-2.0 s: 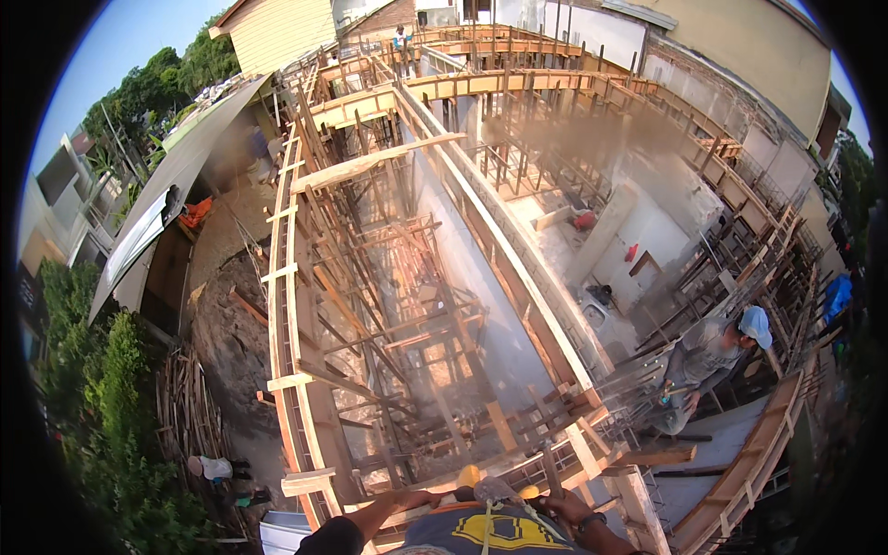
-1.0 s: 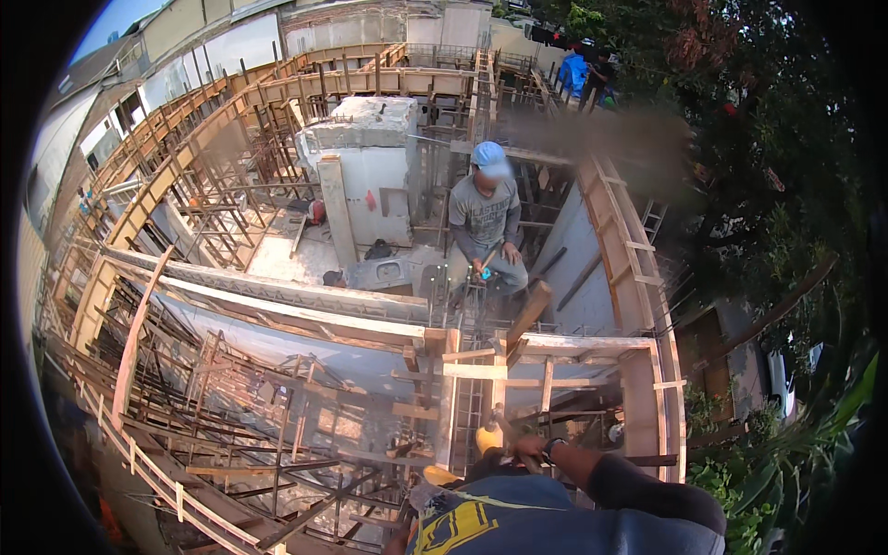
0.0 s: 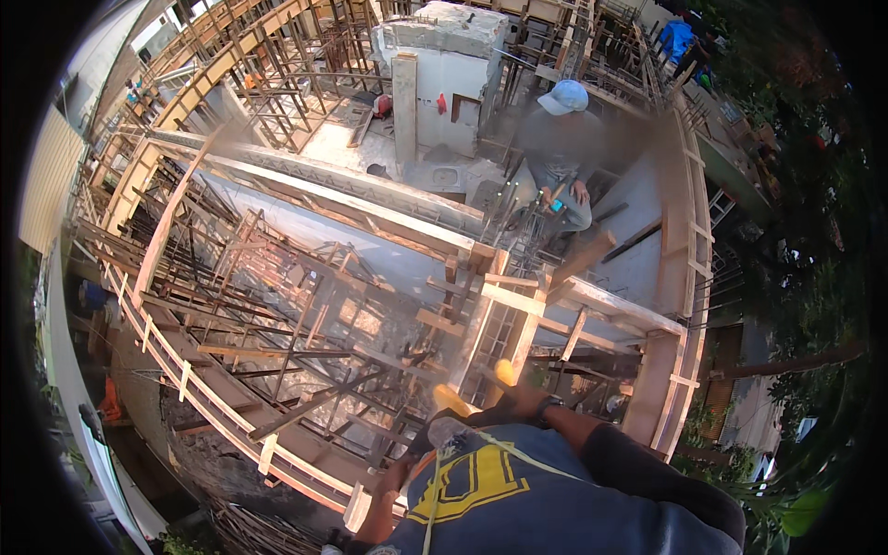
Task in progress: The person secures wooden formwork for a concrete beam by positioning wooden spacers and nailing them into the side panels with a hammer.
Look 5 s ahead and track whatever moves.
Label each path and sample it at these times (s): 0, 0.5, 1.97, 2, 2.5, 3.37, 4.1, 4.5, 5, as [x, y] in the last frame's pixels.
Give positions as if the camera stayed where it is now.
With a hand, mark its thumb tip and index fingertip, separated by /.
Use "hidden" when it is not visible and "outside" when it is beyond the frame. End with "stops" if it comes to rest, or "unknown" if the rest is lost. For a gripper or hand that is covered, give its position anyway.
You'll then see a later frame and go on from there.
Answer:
wooden-handled hammer: [497, 380] [537, 376] [540, 351] [542, 351] [554, 335] [504, 319] [446, 327] [424, 371] [397, 424]
left hand: [416, 454]/[427, 454] [408, 446]/[416, 443] [450, 443]/[452, 442] [455, 439]/[457, 438] [463, 430]/[466, 435] [520, 481]/[519, 466] [530, 477]/[519, 486] [502, 498]/[489, 508] [511, 545]/[508, 534]
right hand: [519, 409]/[522, 398] [536, 409]/[550, 408] [552, 364]/[569, 363] [556, 365]/[573, 363] [569, 348]/[581, 346] [515, 318]/[525, 314] [454, 327]/[464, 316] [425, 405]/[429, 391] [403, 472]/[402, 459]

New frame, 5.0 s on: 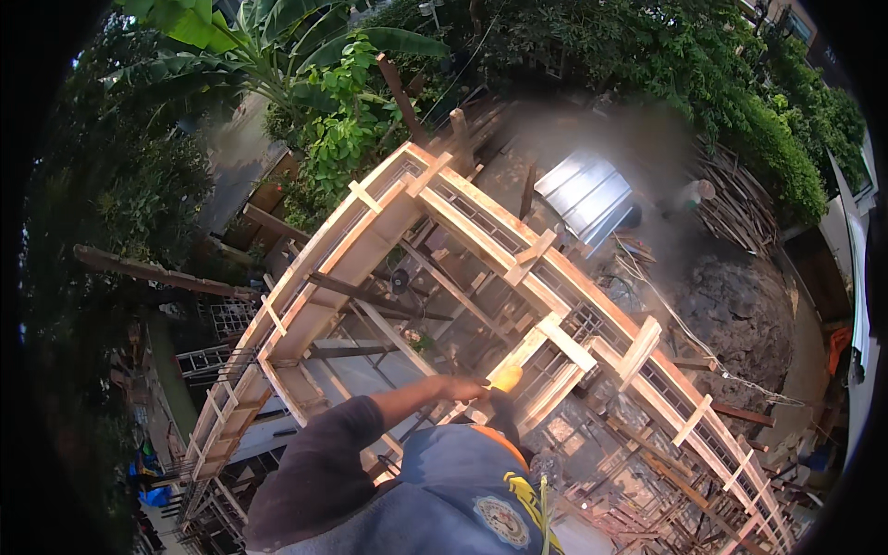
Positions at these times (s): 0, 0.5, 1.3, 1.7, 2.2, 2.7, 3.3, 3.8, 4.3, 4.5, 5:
wooden-handled hammer: [544, 513] [592, 481] [618, 462] [625, 436] [646, 379] [650, 367] [659, 368] [630, 322] [653, 269] [640, 252] [713, 345]
short wooden spacer strip: [642, 351] [642, 351] [642, 351] [642, 351] [642, 351] [644, 360] [652, 364] [629, 324] [633, 292] [585, 282] [475, 415]
short wooden spacer strip: [637, 348] [637, 348] [637, 348] [637, 348] [637, 348] [641, 357] [649, 362] [625, 323] [628, 296] [579, 286] [474, 424]
left hand: [491, 400]/[494, 383] [655, 508]/[757, 490] [821, 258]/[845, 316] [718, 246]/[721, 268] [560, 351]/[549, 336] [546, 336]/[537, 337] [549, 335]/[539, 337] [628, 320]/[616, 332] [641, 275]/[629, 278] [594, 271]/[580, 276] [446, 407]/[456, 413]
right hand: [563, 480]/[556, 490] [585, 495]/[578, 505] [607, 473]/[602, 484] [615, 448]/[606, 460] [632, 394]/[637, 402] [631, 366]/[649, 373] [643, 368]/[650, 374] [625, 348]/[632, 343] [649, 293]/[643, 292] [664, 297]/[667, 292] [709, 352]/[711, 362]

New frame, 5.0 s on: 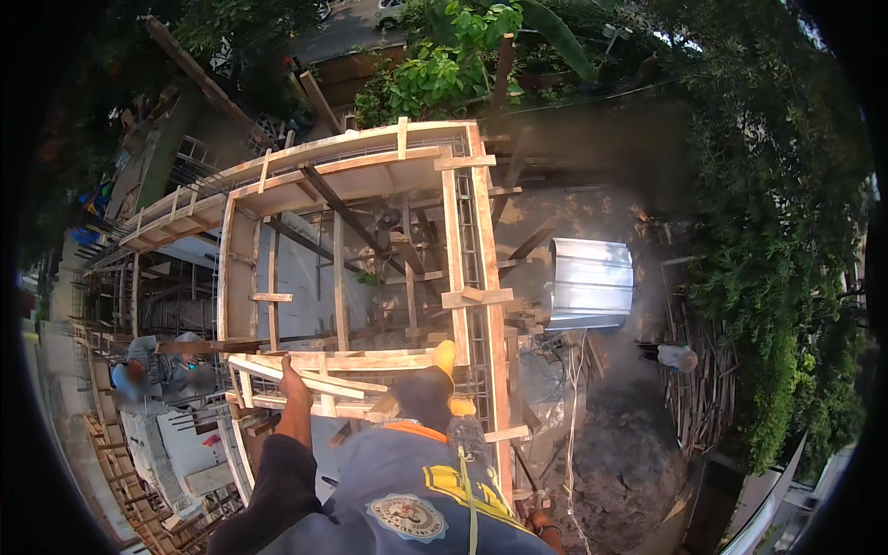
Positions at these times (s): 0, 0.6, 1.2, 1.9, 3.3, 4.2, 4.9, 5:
wooden-handled hammer: [534, 497] [576, 398] [605, 287] [572, 182] [439, 55] [388, 75] [371, 97] [369, 105]
short wooden spacer strip: [302, 375] [313, 294] [355, 297] [371, 210] [356, 145] [318, 124] [337, 156] [337, 158]
short wooden spacer strip: [297, 380] [302, 288] [347, 282] [360, 194] [345, 134] [314, 120] [336, 157] [336, 158]
left hand: [288, 352]/[297, 361] [310, 269]/[303, 278] [364, 275]/[345, 287] [375, 195]/[360, 213] [352, 128]/[348, 149] [329, 115]/[320, 132] [345, 147]/[332, 148] [346, 147]/[331, 149]
right hand: [525, 498]/[520, 506] [552, 436]/[549, 449] [604, 305]/[608, 322] [572, 190]/[587, 202] [451, 52]/[460, 55] [403, 63]/[406, 63] [384, 87]/[379, 85] [382, 96]/[378, 93]

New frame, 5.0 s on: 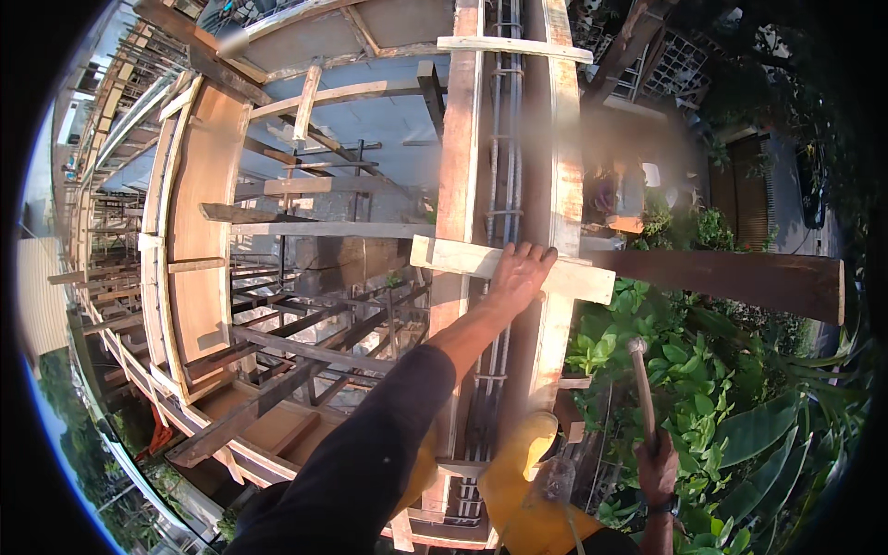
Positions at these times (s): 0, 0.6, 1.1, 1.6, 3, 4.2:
wooden-handled hammer: [644, 388] [616, 248] [625, 216] [629, 231] [607, 226] [624, 289]
short wooden spacer strip: [512, 269] [506, 257] [516, 254] [512, 264] [510, 240] [506, 237]
short wooden spacer strip: [512, 265] [459, 307] [433, 266] [415, 269] [420, 261] [496, 330]
left hand: [541, 296]/[549, 251] [451, 342]/[437, 298] [444, 304]/[430, 262] [434, 305]/[421, 276] [432, 288]/[428, 252] [506, 356]/[487, 332]
right hand: [636, 448]/[656, 430] [597, 301]/[607, 298] [597, 261]/[605, 258] [596, 281]/[604, 267] [590, 252]/[603, 241] [597, 327]/[607, 317]

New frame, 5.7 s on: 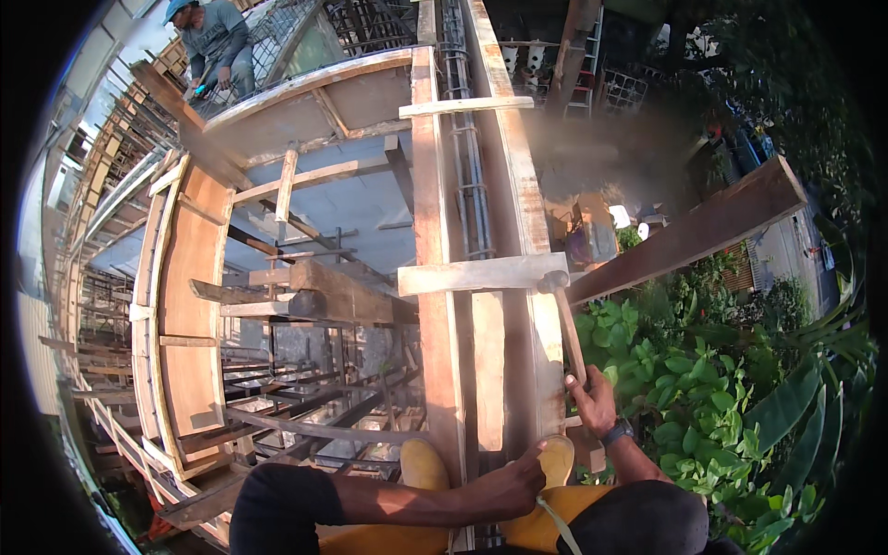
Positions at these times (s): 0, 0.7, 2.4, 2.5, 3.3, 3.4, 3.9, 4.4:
wooden-handled hammer: [569, 330] [574, 335] [530, 303] [527, 301] [465, 295] [464, 292] [484, 280] [479, 279]
left hand: [515, 495]/[517, 489] [515, 481]/[523, 477] [421, 275]/[416, 264] [422, 275]/[417, 265] [432, 276]/[431, 274] [430, 277]/[430, 274] [419, 276]/[399, 265] [421, 275]/[408, 278]
right hand: [569, 379]/[575, 380] [572, 379]/[577, 376] [541, 360]/[548, 353] [539, 359]/[544, 352] [498, 342]/[514, 329] [499, 341]/[516, 329] [510, 338]/[529, 330] [499, 341]/[515, 330]

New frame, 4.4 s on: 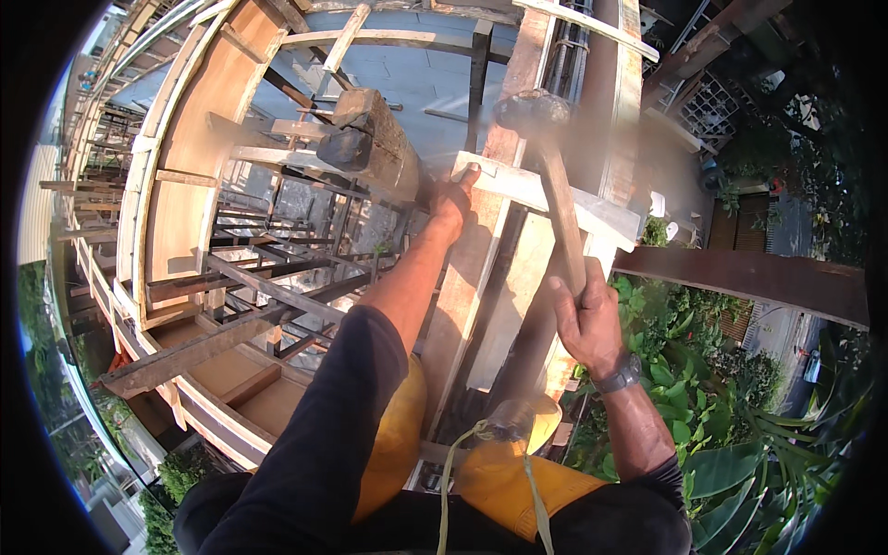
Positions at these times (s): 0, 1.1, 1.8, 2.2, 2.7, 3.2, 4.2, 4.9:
wooden-handled hammer: [558, 201] [578, 193] [562, 197] [550, 207] [541, 217] [650, 279] [635, 291] [663, 288]
left hand: [475, 169]/[455, 167] [477, 166]/[470, 170] [473, 168]/[456, 164] [470, 163]/[453, 165] [472, 167]/[451, 168] outside [605, 224]/[606, 215] [609, 221]/[610, 216]
right hand: [553, 280]/[571, 275] [555, 291]/[573, 279] [552, 274]/[564, 276] [556, 272]/[559, 278] [543, 269]/[544, 278] [626, 329]/[619, 342] [623, 330]/[605, 347] [635, 354]/[631, 351]

